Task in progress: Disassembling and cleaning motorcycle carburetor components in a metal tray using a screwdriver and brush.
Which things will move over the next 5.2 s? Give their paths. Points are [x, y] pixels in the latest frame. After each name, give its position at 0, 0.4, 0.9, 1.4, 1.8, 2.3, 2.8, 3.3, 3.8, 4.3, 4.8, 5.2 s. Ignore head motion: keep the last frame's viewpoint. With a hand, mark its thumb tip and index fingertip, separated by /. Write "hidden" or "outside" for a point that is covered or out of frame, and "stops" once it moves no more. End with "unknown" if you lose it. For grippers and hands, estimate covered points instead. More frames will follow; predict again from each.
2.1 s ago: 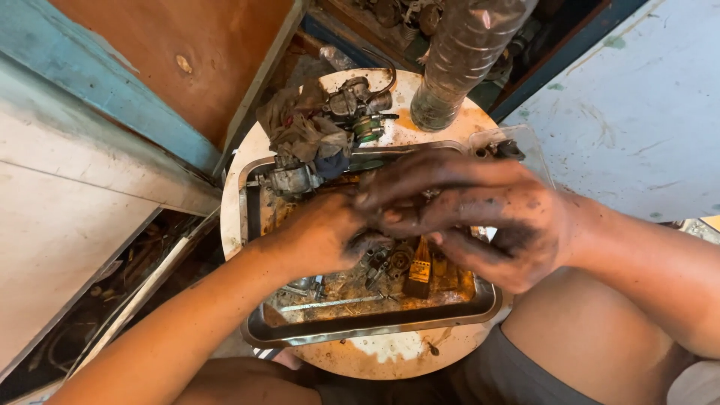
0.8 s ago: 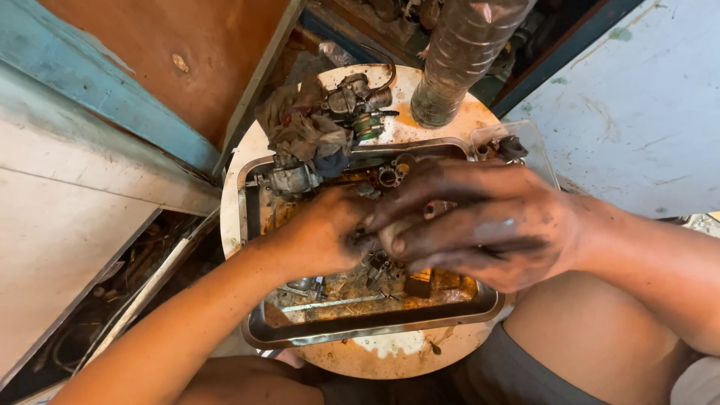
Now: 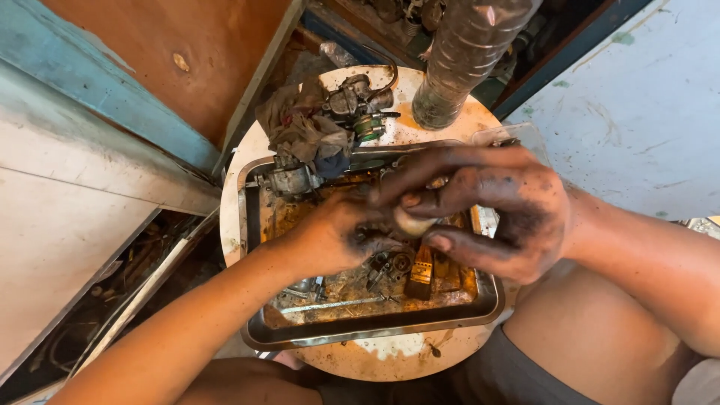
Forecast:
long screwdriver with rounded handle: [409, 222] [402, 227] [406, 223] [413, 208] [405, 207] [409, 214] [420, 235] [427, 235] [419, 233] [411, 229] [411, 234] [399, 219]
left hand: [386, 242]/[403, 229] [374, 246]/[397, 229] [381, 245]/[396, 234] [379, 241]/[393, 229] [380, 242]/[395, 232] [371, 244]/[388, 236] [383, 248]/[400, 238] [379, 249]/[408, 238] [368, 248]/[398, 239] [378, 254]/[379, 247] [385, 257]/[400, 230] [390, 254]/[400, 214]
right hand: [432, 240]/[420, 222] [436, 242]/[425, 232] [420, 256]/[415, 225] [421, 249]/[424, 221] [412, 242]/[408, 215] [420, 245]/[404, 226] [410, 281]/[406, 240] [412, 277]/[417, 230] [413, 269]/[397, 222] [413, 250]/[397, 217] [416, 269]/[403, 226] [438, 222]/[425, 227]

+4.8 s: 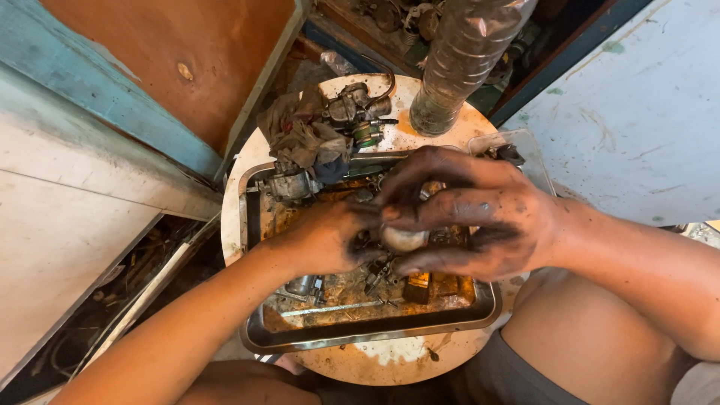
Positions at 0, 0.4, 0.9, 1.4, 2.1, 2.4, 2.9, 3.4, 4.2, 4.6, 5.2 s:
long screwdriver with rounded handle: [403, 235] [391, 220] [396, 216] [396, 216] [401, 224] [406, 227] [397, 221] [402, 207] [397, 238] [388, 227] [398, 219]
left hand: [381, 260]/[396, 233] [386, 256]/[396, 218] [382, 250]/[392, 219] [370, 247]/[392, 229] [366, 253]/[392, 236] [367, 250]/[391, 241] [374, 251]/[394, 241] [372, 250]/[394, 242] [371, 255]/[396, 239] [362, 259]/[380, 245] [381, 256]/[394, 238]
right hand: [408, 268]/[395, 227] [428, 223]/[416, 228] [418, 230]/[396, 209] [412, 253]/[402, 226] [407, 269]/[410, 238] [415, 269]/[413, 239] [416, 251]/[407, 232] [413, 245]/[406, 222] [414, 267]/[398, 238] [408, 249]/[388, 216] [408, 260]/[399, 225]

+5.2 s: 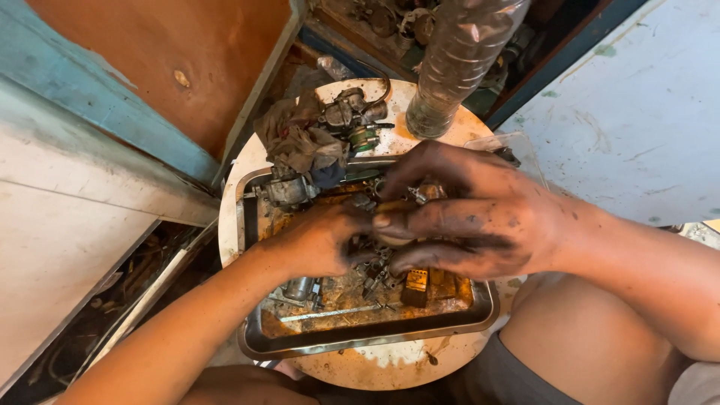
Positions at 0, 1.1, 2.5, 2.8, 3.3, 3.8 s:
long screwdriver with rounded handle: [393, 225] [394, 214] [397, 219] [398, 210] [482, 122] [501, 123]
right hand: [403, 265]/[393, 232] [418, 233]/[402, 209] [417, 235]/[403, 214] [407, 235]/[403, 208] [492, 128]/[527, 65] [512, 123]/[546, 70]

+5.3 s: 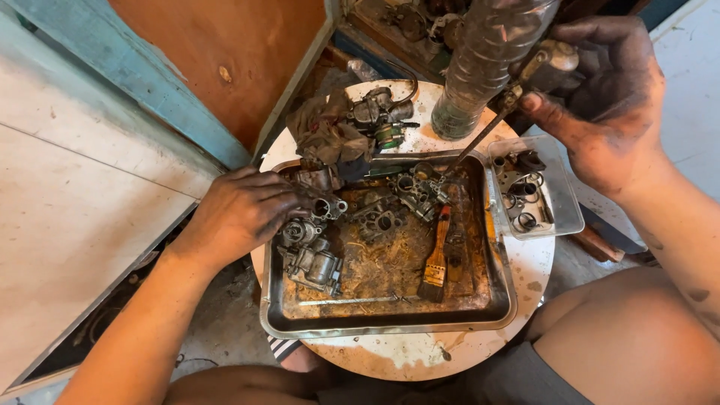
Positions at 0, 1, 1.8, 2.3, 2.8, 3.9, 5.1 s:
long screwdriver with rounded handle: [510, 101] [477, 109] [380, 224] [370, 218] [419, 224] [439, 227] [473, 203]
carburetor with silver float bowl: [315, 269] [315, 269] [301, 278] [318, 290] [353, 289] [356, 279] [366, 281]
left hand: [291, 214]/[303, 199] [285, 213]/[292, 203] [292, 215]/[284, 205] [287, 222]/[289, 216] [296, 226]/[298, 216] [358, 315]/[352, 249] [362, 313]/[378, 262]
right hand: [527, 99]/[568, 46] [489, 110]/[522, 53] [354, 271]/[303, 269] [344, 279]/[327, 273] [396, 252]/[383, 246] [411, 322]/[402, 323] [488, 251]/[474, 177]

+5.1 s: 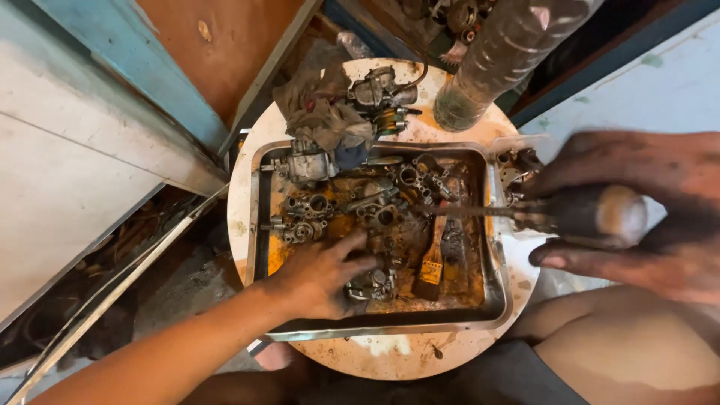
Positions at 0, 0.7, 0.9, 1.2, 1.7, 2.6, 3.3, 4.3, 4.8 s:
long screwdriver with rounded handle: [526, 214] [496, 219] [494, 216] [492, 216] [488, 213] [481, 234] [476, 239] [465, 196] [461, 203]
carburetor with silver float bowl: [369, 281] [377, 273] [377, 272] [377, 272] [376, 273] [376, 281] [380, 281] [384, 269] [396, 268]
left hand: [362, 314]/[379, 259] [377, 311]/[386, 248] [379, 308]/[387, 249] [378, 309]/[386, 248] [380, 309]/[384, 248] [376, 317]/[377, 251] [380, 311]/[385, 256] [394, 289]/[379, 256] [409, 286]/[398, 241]
right hand: [539, 267]/[533, 184] [514, 214]/[512, 202] [509, 208]/[511, 198] [504, 205]/[507, 201] [499, 197]/[504, 196] [481, 218]/[483, 231] [485, 239]/[478, 233] [494, 171]/[472, 164] [488, 132]/[496, 177]

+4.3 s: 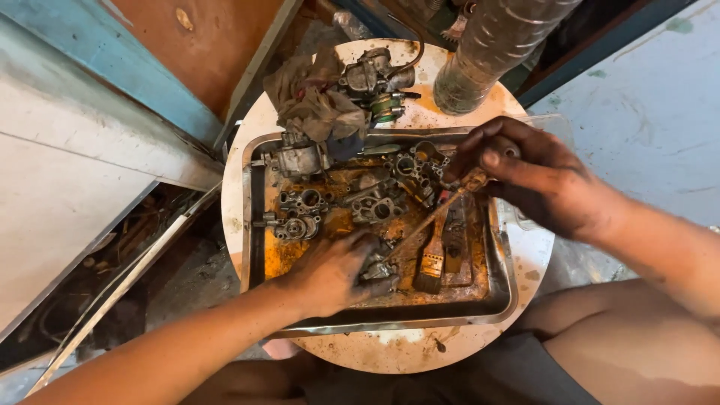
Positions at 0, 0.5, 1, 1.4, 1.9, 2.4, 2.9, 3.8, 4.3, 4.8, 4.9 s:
long screwdriver with rounded handle: [459, 192] [444, 209] [417, 242] [443, 214] [440, 200] [441, 199] [445, 209] [451, 208] [448, 215] stops
carburetor with silver float bowl: [378, 268] [389, 269] [382, 284] [374, 274] [376, 264] [376, 264] [370, 274] stops
left hand: [390, 288]/[375, 253] [405, 285]/[393, 238] [388, 314]/[390, 264] [381, 302]/[377, 253] [384, 295]/[375, 245] [390, 284]/[373, 230] [407, 202]/[405, 173] [384, 197]/[377, 156] [394, 203]/[400, 179] [380, 190]/[380, 172] [370, 184]/[371, 165]
right hand: [490, 166]/[467, 158] [474, 128]/[484, 179] [479, 184]/[479, 217] [472, 160]/[410, 152] [490, 132]/[391, 108] [476, 167]/[395, 95] [476, 171]/[405, 72] [476, 174]/[405, 70] [477, 182]/[406, 75] stops

